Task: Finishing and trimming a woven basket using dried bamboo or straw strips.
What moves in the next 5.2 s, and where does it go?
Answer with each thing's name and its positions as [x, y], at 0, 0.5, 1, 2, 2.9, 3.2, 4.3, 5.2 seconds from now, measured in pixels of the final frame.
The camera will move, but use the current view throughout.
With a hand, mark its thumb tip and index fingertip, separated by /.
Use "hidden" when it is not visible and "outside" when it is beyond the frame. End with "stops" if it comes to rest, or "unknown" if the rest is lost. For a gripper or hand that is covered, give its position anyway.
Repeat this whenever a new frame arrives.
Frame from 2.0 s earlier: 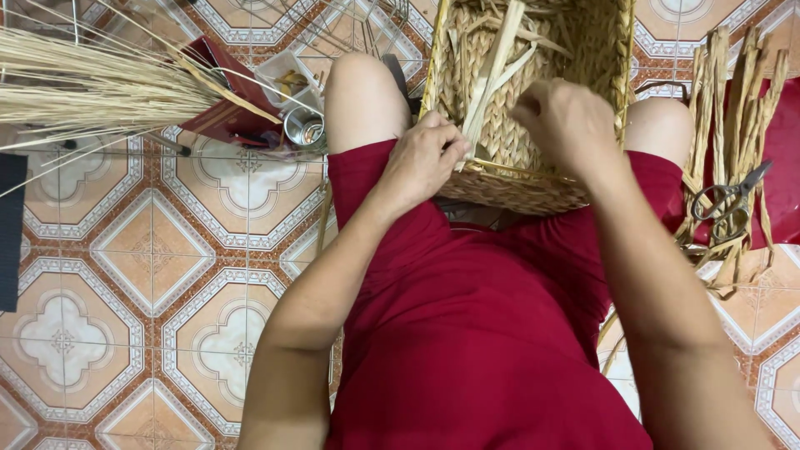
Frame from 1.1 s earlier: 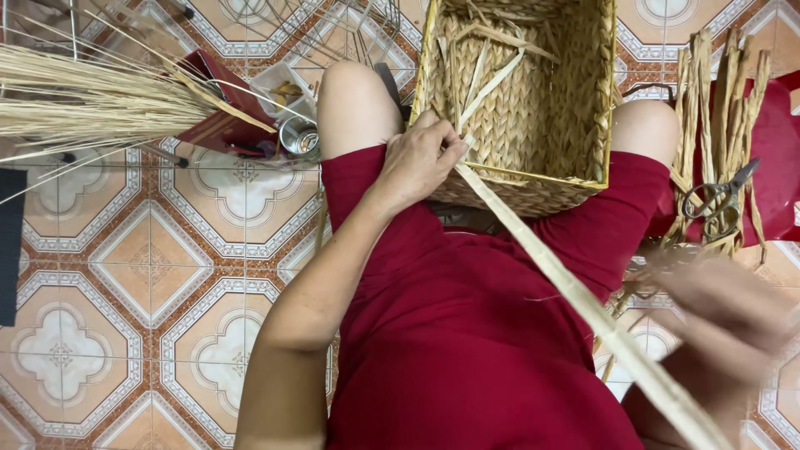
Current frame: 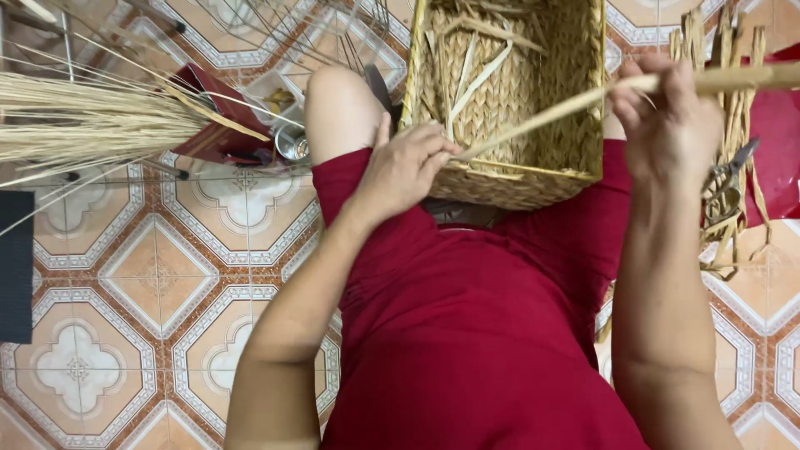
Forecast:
long flat dried straw strip: [625, 87] [616, 92] [585, 61] [508, 197] [650, 198] [615, 23] [484, 179] [489, 195]
left hand: [451, 159]/[455, 161] [470, 159]/[460, 162] [468, 148]/[460, 144] [465, 175]/[470, 163] [459, 170]/[464, 159] [471, 184]/[485, 158] [469, 167]/[488, 143] [457, 165]/[483, 152]
right hand: [696, 61]/[656, 69] [643, 91]/[670, 66] [650, 12]/outside [503, 209]/[496, 205] [714, 236]/[652, 218] [760, 28]/[676, 37] [482, 202]/[486, 171] [495, 211]/[493, 204]

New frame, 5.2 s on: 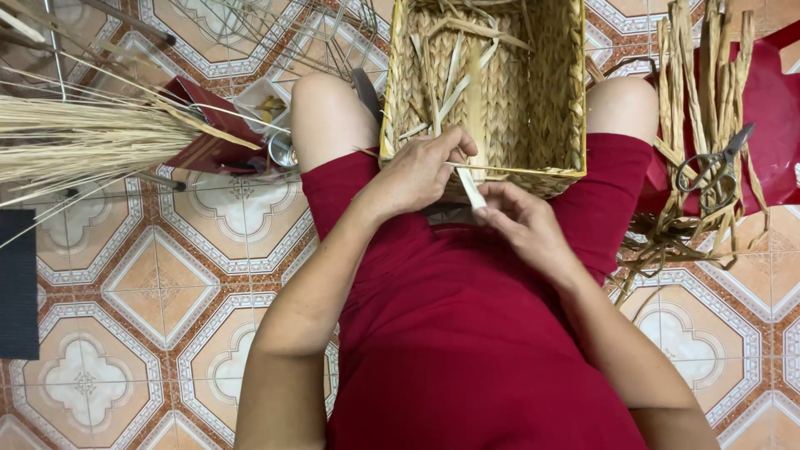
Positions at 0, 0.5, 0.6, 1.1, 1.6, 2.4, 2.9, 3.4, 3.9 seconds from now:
long flat dried straw strip: [476, 194] [559, 262] [592, 251] [603, 45] [574, 61] [515, 205] [630, 240] [587, 53] [542, 87]
left hand: [442, 165]/[467, 151] [451, 164]/[462, 153] [467, 173]/[464, 161] [476, 173]/[480, 156] [478, 172]/[481, 165] [469, 169]/[472, 161] [465, 167]/[471, 158] [485, 177]/[490, 163] [481, 165]/[473, 179]
right hand: [483, 209]/[481, 202] [556, 261]/[537, 271] [589, 249]/[555, 251] [646, 34]/[612, 40] [494, 206]/[500, 164] [517, 221]/[520, 211] [653, 258]/[617, 257] [655, 41]/[625, 32] [495, 200]/[500, 170]

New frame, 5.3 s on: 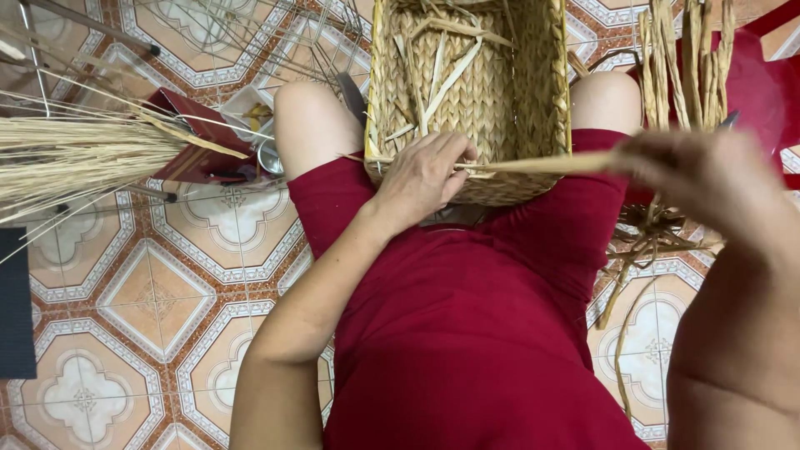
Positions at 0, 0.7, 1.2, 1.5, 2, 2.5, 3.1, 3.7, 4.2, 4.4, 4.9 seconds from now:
long flat dried straw strip: [612, 161] [551, 68] [526, 101] [499, 136] [593, 225] [564, 55] [498, 180] [492, 193] [583, 221] [597, 162] [597, 87]
left hand: [466, 172]/[468, 156] [481, 172]/[478, 170] [480, 172]/[472, 182] [484, 172]/[481, 173] [471, 174]/[471, 163] [490, 175]/[497, 158] [489, 167]/[489, 160] [479, 168]/[485, 165] [482, 170]/[486, 160] [492, 179]/[505, 156] [492, 162]/[491, 159]
right hand: [616, 172]/[613, 156] [530, 112]/[526, 113] [482, 205]/[493, 184] [493, 216]/[504, 204] [597, 230]/[580, 240] [597, 61]/[553, 61] [506, 196]/[516, 169] [496, 208]/[500, 198] [579, 220]/[549, 212] [618, 145]/[564, 131] [620, 111]/[578, 110]

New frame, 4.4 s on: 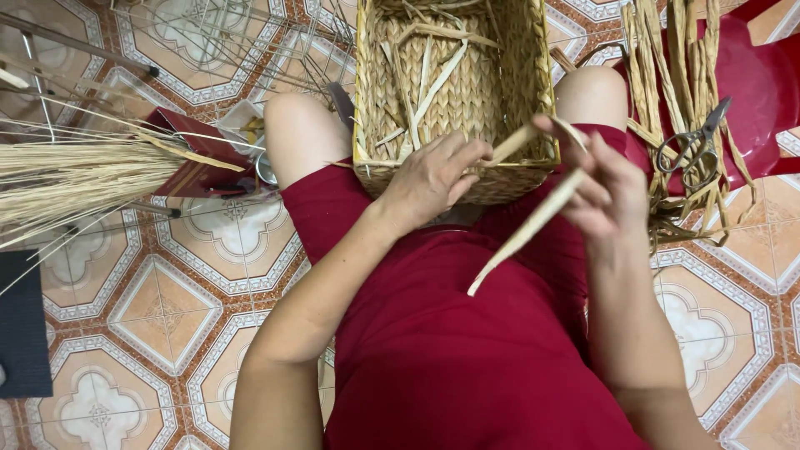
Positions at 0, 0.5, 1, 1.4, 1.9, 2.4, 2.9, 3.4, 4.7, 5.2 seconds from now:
long flat dried straw strip: [578, 156] [573, 83] [441, 132] [478, 188] [525, 240] [613, 159] [593, 44] [591, 26] [511, 52] [496, 82]
left hand: [478, 178]/[488, 156] [477, 162]/[475, 159] [475, 167]/[470, 163] [469, 171]/[480, 161] [467, 163]/[474, 160] [450, 171]/[464, 168] [498, 155]/[487, 154] [496, 167]/[489, 154] [492, 172]/[478, 140] [488, 158]/[482, 162]
right hand: [596, 139]/[544, 128] [596, 105]/[556, 107] [483, 204]/[488, 172] [483, 210]/[481, 205] [531, 221]/[522, 204] [663, 157]/[653, 171] [626, 17]/[632, 5] unknown

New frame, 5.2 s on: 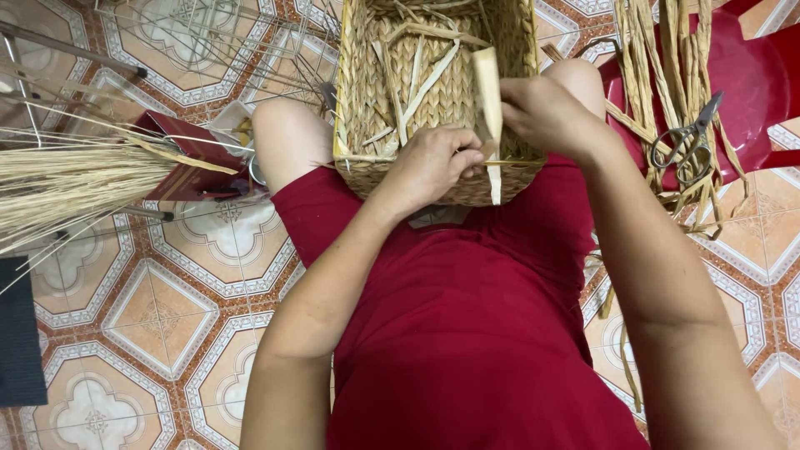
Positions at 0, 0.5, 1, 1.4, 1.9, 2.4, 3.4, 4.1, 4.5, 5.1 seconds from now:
long flat dried straw strip: [486, 81] [489, 136] [516, 282] [639, 224] [526, 25] [555, 27] [508, 80] [491, 142] [505, 245] [603, 225]
left hand: [481, 158]/[475, 161] [482, 145]/[469, 151] [483, 145]/[466, 149] [479, 166]/[490, 156] [493, 143]/[484, 146] [490, 164]/[476, 146] [493, 148]/[482, 150] [489, 144]/[475, 151] [487, 144]/[474, 152] [490, 164]/[505, 157]
right hand: [499, 109]/[492, 98] [505, 190]/[502, 193] [522, 210]/[502, 193] [564, 189]/[554, 179] [551, 12]/outside [565, 8]/[546, 30] [513, 108]/[510, 90] [504, 221]/[509, 215] [540, 222]/[531, 193] [599, 220]/[589, 217]

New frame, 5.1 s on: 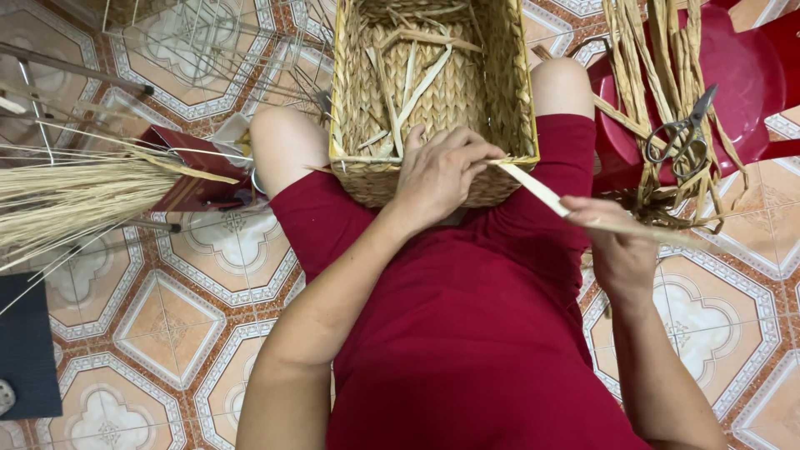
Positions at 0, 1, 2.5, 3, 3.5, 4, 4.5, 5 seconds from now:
long flat dried straw strip: [598, 221] [558, 35] [506, 108] [554, 232] [521, 173] [611, 250] [501, 65] [564, 57]
left hand: [483, 165]/[498, 157] [495, 153]/[490, 149] [504, 144]/[489, 151] [502, 152]/[486, 165] [504, 146]/[484, 145] [502, 164]/[512, 159] [501, 156]/[503, 154] [511, 163]/[504, 151]
right hand: [594, 216]/[584, 214] [573, 20]/[569, 8] [512, 171]/[518, 162] [581, 256]/[585, 256] [538, 192]/[529, 185] [576, 230]/[566, 223] [512, 121]/[525, 103] [585, 34]/[582, 31]

